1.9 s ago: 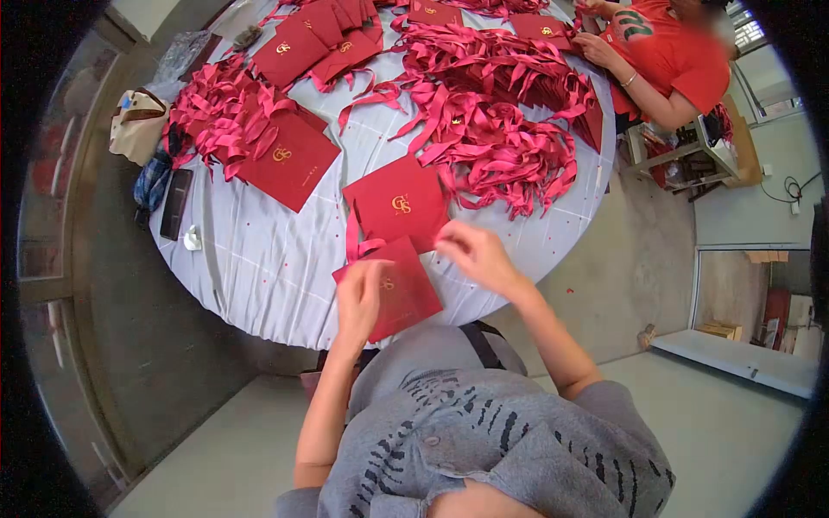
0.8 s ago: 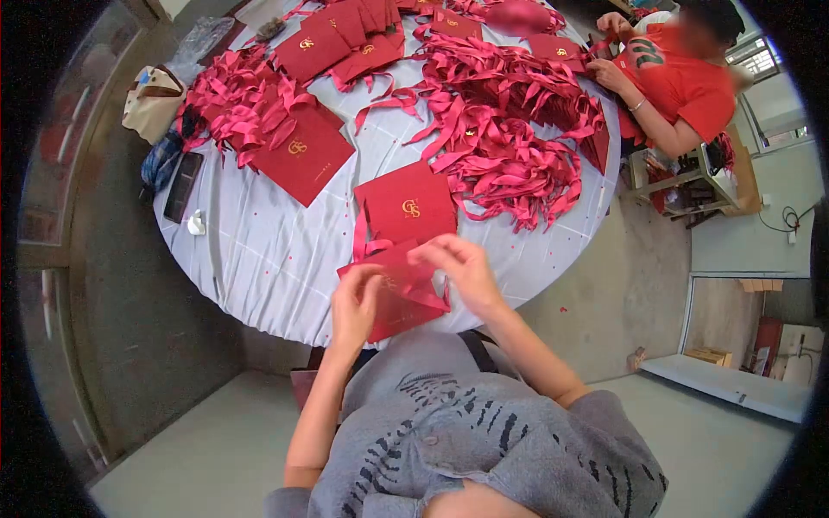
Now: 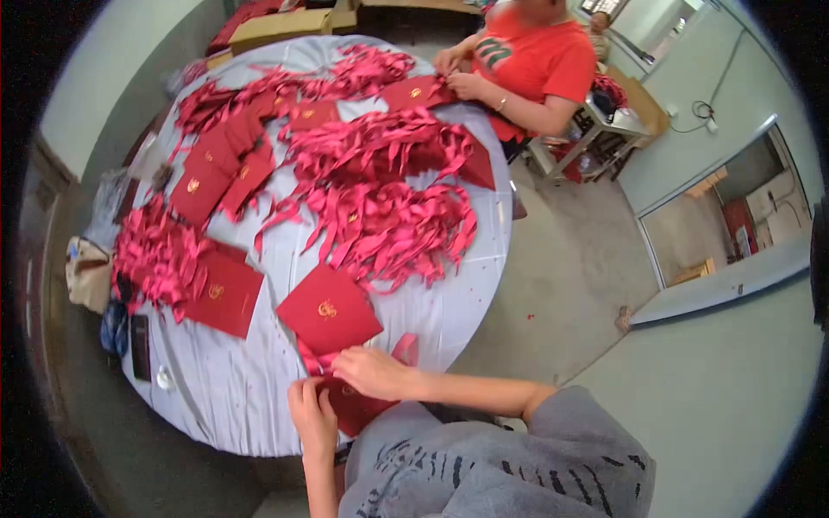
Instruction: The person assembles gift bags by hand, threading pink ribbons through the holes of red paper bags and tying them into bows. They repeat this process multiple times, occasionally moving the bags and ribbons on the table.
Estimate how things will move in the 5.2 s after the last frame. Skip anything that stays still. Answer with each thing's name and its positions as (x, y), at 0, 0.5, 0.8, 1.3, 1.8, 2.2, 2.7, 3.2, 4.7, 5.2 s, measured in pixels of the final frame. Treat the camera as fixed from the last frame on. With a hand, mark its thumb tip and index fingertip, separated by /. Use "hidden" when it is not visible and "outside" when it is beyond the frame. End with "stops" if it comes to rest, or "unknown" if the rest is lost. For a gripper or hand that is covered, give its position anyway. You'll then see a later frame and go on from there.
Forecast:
red paper gift bag: (356, 399) (349, 404) (345, 394) (347, 378) (346, 380) (346, 380) (348, 381) (350, 379) stops
pink satin ribbon: (404, 350) (407, 351) (408, 350) (394, 360) (380, 364) (380, 364) (382, 361) (389, 363) (329, 383) (380, 352)
left hand: (322, 394)/(319, 384) (325, 404)/(320, 400) (311, 392)/(305, 391) (307, 386)/(310, 380) (304, 387)/(311, 379) (311, 388)/(312, 379) (320, 388)/(314, 376) (322, 388)/(316, 375) stops
right hand: (338, 374)/(337, 366) (346, 386)/(348, 377) (342, 368)/(336, 360) (337, 379)/(337, 375) (325, 389)/(329, 383) (326, 387)/(339, 386) (330, 386)/(340, 385) (328, 379)/(340, 380) (331, 381)/(336, 373) (333, 377)/(335, 372)

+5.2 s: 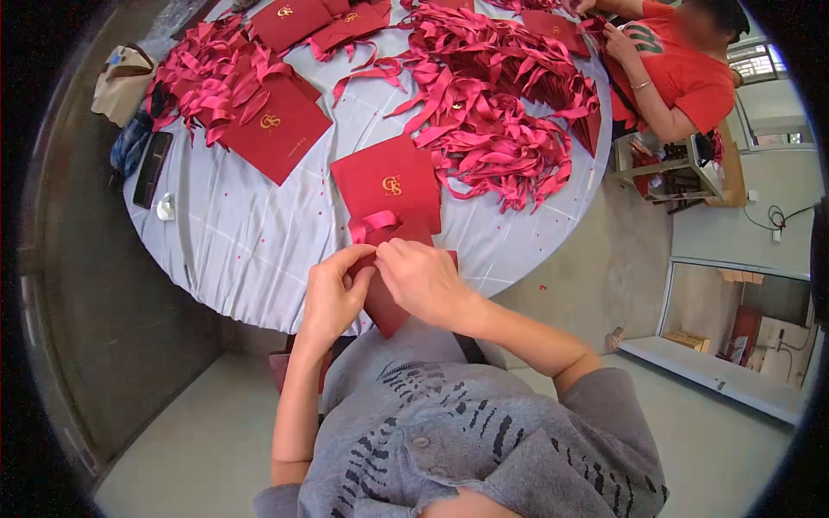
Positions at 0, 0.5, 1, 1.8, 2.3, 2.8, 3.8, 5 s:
red paper gift bag: (396, 277) (399, 277) (393, 283) (403, 286) (389, 288) (377, 284) (381, 276) (414, 263)
pink satin ribbon: (449, 256) (416, 268) (397, 284) (386, 286) (379, 287) (381, 277) (404, 258) (391, 287)
left hand: (369, 271)/(369, 250) (373, 272)/(378, 257) (363, 287)/(364, 276) (371, 301)/(368, 295) (369, 304)/(365, 295) (340, 275)/(334, 265) (353, 251)/(356, 240) (378, 246)/(388, 234)
right hand: (382, 264)/(387, 259) (395, 245)/(397, 245) (376, 268)/(371, 268) (313, 235)/(318, 239) (307, 235)/(312, 241) (370, 240)/(376, 231) (453, 254)/(453, 246) (408, 261)/(415, 259)

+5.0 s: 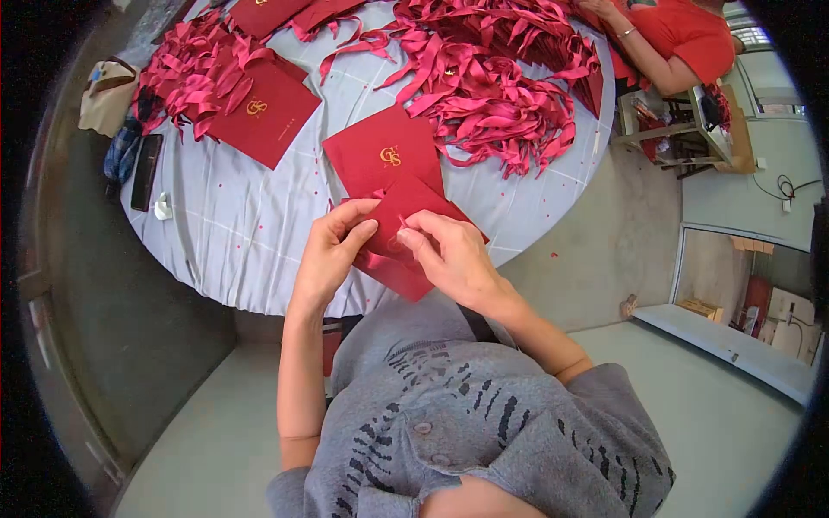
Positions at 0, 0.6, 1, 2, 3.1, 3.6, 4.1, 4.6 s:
red paper gift bag: (412, 236) (415, 237) (415, 237) (404, 244) (414, 265) (424, 269) (421, 261) (423, 256)
pink satin ribbon: (389, 263) (392, 264) (395, 267) (403, 272) (435, 292) (442, 290) (404, 246) (412, 235)
left hand: (373, 221)/(383, 207) (380, 222)/(388, 210) (384, 219)/(392, 211) (388, 249)/(403, 220) (411, 276)/(415, 266) stops
right hand: (404, 234)/(412, 232) (403, 234)/(415, 236) (408, 228)/(414, 232) (407, 237)/(410, 239) (423, 261)/(419, 253) (422, 261)/(420, 255) (405, 229)/(405, 223) (409, 177)/(402, 191)

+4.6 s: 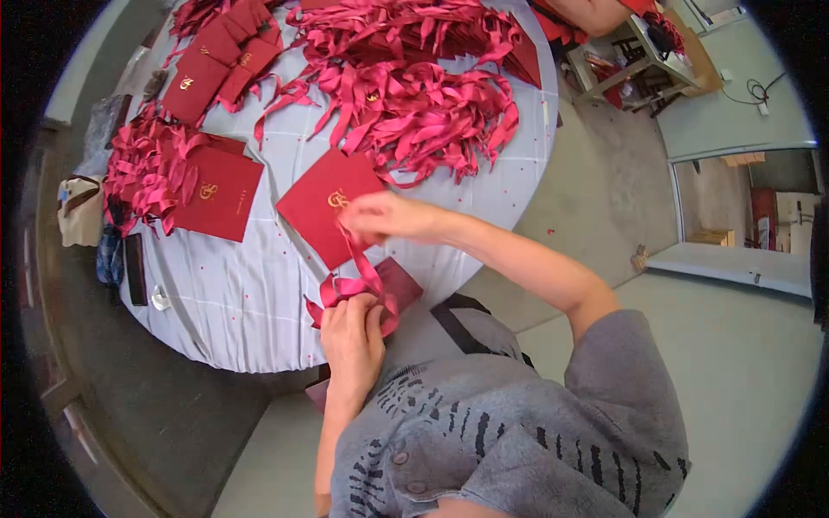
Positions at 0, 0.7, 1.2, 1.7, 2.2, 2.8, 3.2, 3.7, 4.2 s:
red paper gift bag: (382, 291) (372, 297) (369, 298) (370, 299) (373, 296) (375, 292) (373, 288) (372, 286) (365, 291)
pink satin ribbon: (368, 275) (352, 285) (347, 284) (349, 253) (356, 251) (358, 251) (363, 251) (362, 247) (363, 258)
right hand: (347, 223)/(348, 235) (353, 275)/(354, 268) (361, 286)/(356, 274) (348, 264)/(339, 259) (363, 264)/(338, 249) (342, 258)/(330, 216) (338, 232)/(339, 200) (336, 210)/(338, 183) (361, 225)/(351, 209)

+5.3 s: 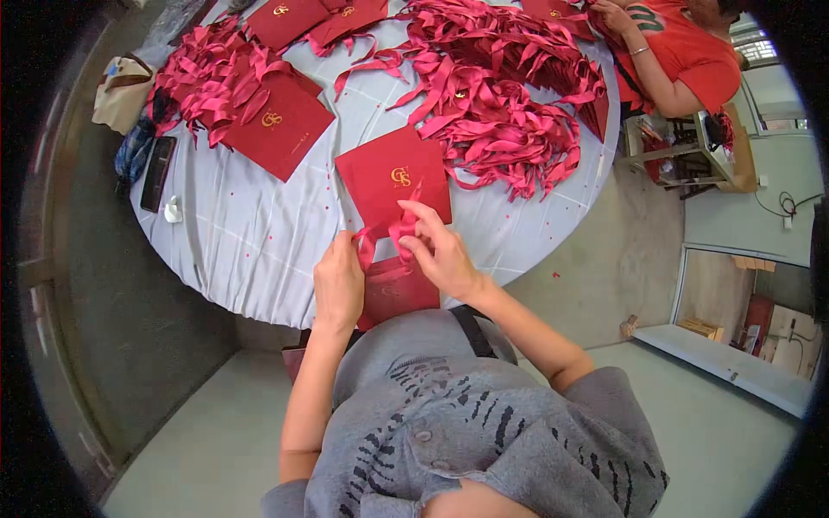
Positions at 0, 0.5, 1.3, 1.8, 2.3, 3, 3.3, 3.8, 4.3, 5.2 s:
red paper gift bag: (395, 290) (392, 283) (392, 283) (392, 283) (392, 274) (392, 276) (392, 273) (387, 275) stops
pink satin ribbon: (392, 256) (388, 257) (385, 253) (394, 239) (398, 222) (407, 210) (399, 212) (398, 212) (395, 210) (399, 196)
left hand: (351, 245)/(351, 240) (348, 237)/(355, 231) (351, 194)/(358, 166) (377, 251)/(383, 226) (406, 294)/(410, 251) stops
right hand: (407, 237)/(405, 201) (407, 225)/(414, 193) (395, 230)/(396, 191) (422, 220)/(428, 192) (407, 227)/(412, 224) (398, 215)/(391, 208) (404, 185)/(406, 177) (405, 205)/(413, 193) (399, 176)/(406, 164) (347, 242)/(357, 234)

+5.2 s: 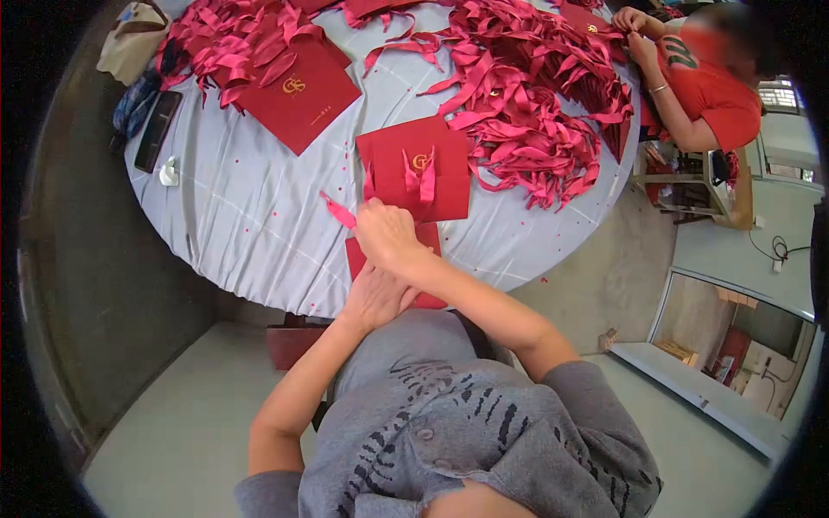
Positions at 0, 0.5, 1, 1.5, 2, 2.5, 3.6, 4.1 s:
red paper gift bag: (395, 268) (397, 267) (400, 267) (399, 280) (398, 282) (398, 279) (407, 283) (404, 284)
pink satin ribbon: (420, 188) (422, 188) (422, 193) (382, 240) (376, 243) (375, 248) (383, 214) (396, 240)
left hand: (418, 289)/(424, 256) (416, 292)/(423, 253) (421, 288)/(429, 247) (357, 248)/(343, 237) (363, 251)/(347, 242) (370, 250)/(357, 239) (371, 251)/(361, 223) (369, 252)/(360, 234)
right hand: (358, 229)/(369, 221) (360, 218)/(366, 215) (358, 219)/(364, 217) (404, 248)/(407, 234) (394, 253)/(401, 236) (394, 249)/(404, 247) (378, 230)/(388, 224) (427, 233)/(447, 243)

